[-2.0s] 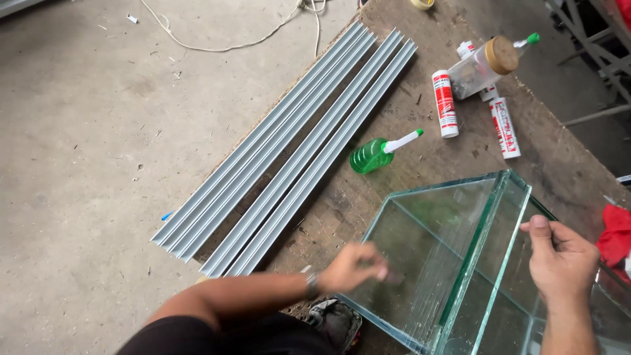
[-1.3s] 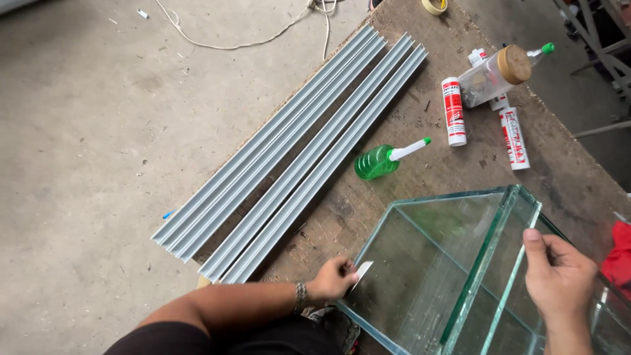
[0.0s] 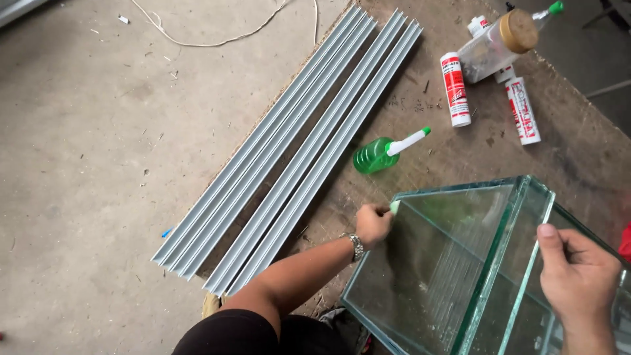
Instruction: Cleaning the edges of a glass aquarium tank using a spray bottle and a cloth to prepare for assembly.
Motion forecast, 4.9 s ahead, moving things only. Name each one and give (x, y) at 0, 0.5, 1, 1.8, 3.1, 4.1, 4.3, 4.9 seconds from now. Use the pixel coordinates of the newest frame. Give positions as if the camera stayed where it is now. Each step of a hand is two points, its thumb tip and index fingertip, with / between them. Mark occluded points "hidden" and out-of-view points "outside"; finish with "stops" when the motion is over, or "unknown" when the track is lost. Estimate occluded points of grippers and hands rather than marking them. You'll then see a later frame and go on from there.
dark cleaning cloth: (342, 325) (342, 325) (342, 325) (342, 325) (344, 339) (312, 274) (313, 270) (436, 310)
metal scraper blade: (393, 208) (404, 211) (364, 290) (430, 346) (315, 289) stops
left hand: (388, 215)/(389, 214) (403, 215)/(404, 215) (358, 290)/(361, 284) (404, 332)/(406, 321) (340, 328)/(344, 313) (313, 280)/(322, 274) (317, 265)/(319, 269) (422, 310)/(435, 277)
right hand: (544, 226)/(542, 248) (544, 224)/(546, 254) (547, 218)/(544, 237) (544, 216)/(547, 233) (536, 235)/(536, 242) (534, 252)/(529, 245) (529, 247)/(526, 245) (511, 241)/(507, 235)

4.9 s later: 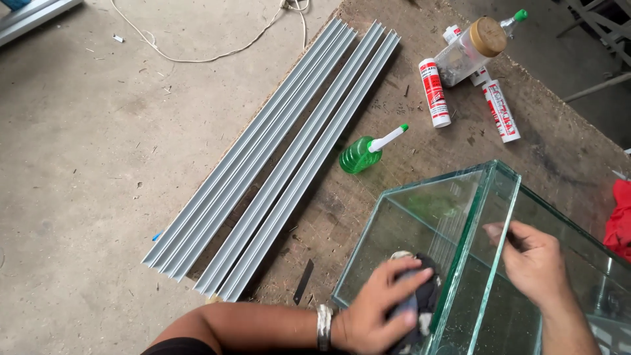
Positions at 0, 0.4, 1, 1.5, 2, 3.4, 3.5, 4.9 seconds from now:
dark cleaning cloth: (418, 296) (481, 210) (395, 303) (410, 196) (400, 289) (429, 209) (440, 256) (494, 170)
left hand: (402, 293)/(414, 263) (477, 200)/(478, 170) (394, 311)/(405, 281) (415, 183)/(417, 169) (398, 293)/(402, 252) (439, 206)/(436, 181) (434, 253)/(439, 220) (481, 170)/(483, 150)
right hand: (489, 232)/(487, 226) (481, 226)/(481, 231) (480, 223)/(475, 222) (473, 221)/(466, 220) (450, 238)/(443, 232) (458, 252)/(450, 238) (458, 250)/(449, 236) (450, 246)/(441, 236)

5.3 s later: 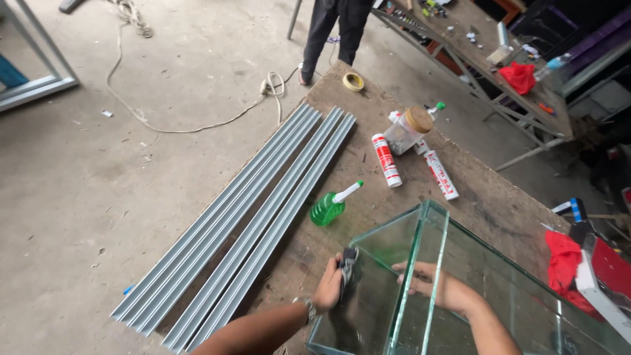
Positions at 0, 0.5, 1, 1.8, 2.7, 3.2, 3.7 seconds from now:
dark cleaning cloth: (347, 271) (408, 226) (357, 312) (405, 276) (340, 316) (371, 238) (402, 309)
left hand: (344, 269)/(349, 256) (411, 235)/(406, 218) (362, 304)/(365, 284) (398, 282)/(400, 247) (343, 292)/(338, 294) (372, 227)/(375, 213) (393, 310)/(405, 263)
right hand: (401, 278)/(392, 269) (409, 281)/(399, 265) (396, 279)/(387, 270) (403, 281)/(395, 269) (411, 274)/(401, 266) (414, 271)/(406, 263) (408, 271)/(401, 260)

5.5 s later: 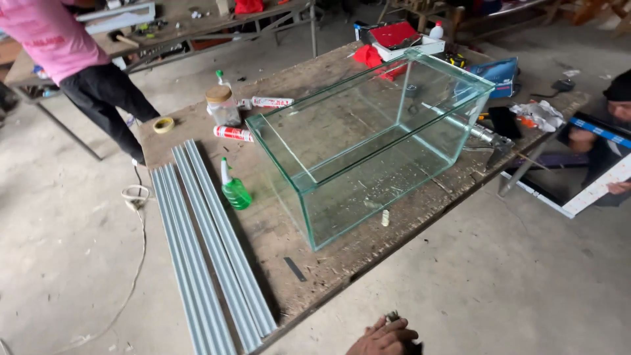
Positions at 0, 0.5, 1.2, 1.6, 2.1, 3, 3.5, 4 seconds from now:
dark cleaning cloth: (402, 335) (334, 308) (259, 278) (268, 252) (276, 166) (302, 194) (301, 197) (304, 219)

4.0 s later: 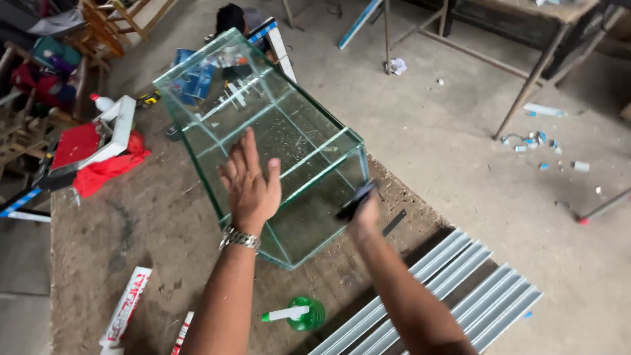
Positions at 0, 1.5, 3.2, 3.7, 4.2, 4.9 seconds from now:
green spray bottle: (306, 314) (306, 314) (334, 293) (366, 225) (431, 167) (427, 249)
dark cleaning cloth: (357, 201) (244, 233) hidden hidden hidden (266, 215)
left hand: (274, 158)/(247, 131) outside (329, 283)/(307, 294) (347, 221)/(334, 228) (414, 153)/(401, 155) (405, 249)/(393, 255)
right hand: (358, 184)/(358, 199) (228, 229)/(249, 217) unknown

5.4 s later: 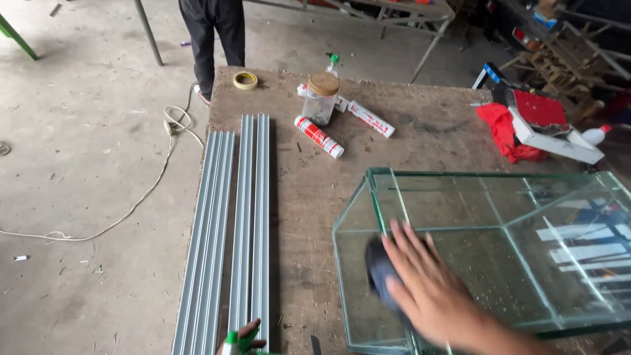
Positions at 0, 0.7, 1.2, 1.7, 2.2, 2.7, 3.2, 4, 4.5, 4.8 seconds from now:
green spray bottle: (240, 345) (296, 305) (279, 262) stops
dark cleaning cloth: (389, 271) (418, 339) (492, 297) (295, 244) (360, 182) (377, 305) (336, 243) (384, 341) (366, 350) (387, 343)
left hand: (256, 334)/(260, 318) (301, 277)/(300, 269) (309, 287)/(262, 230) (307, 270)/(311, 240) (362, 202)/(355, 179) (370, 317)/(361, 278) (345, 251)/(342, 233) outside/(390, 316) outside/(372, 315) outside/(395, 319)
right hand: (386, 269)/(382, 224) outside/(410, 330) (493, 295)/(472, 274) (416, 196)/(416, 174) (410, 186)/(407, 180) (414, 184)/(407, 184) (425, 173)/(418, 177) (421, 179)/(415, 182) (428, 183)/(423, 185) (426, 183)/(423, 185)

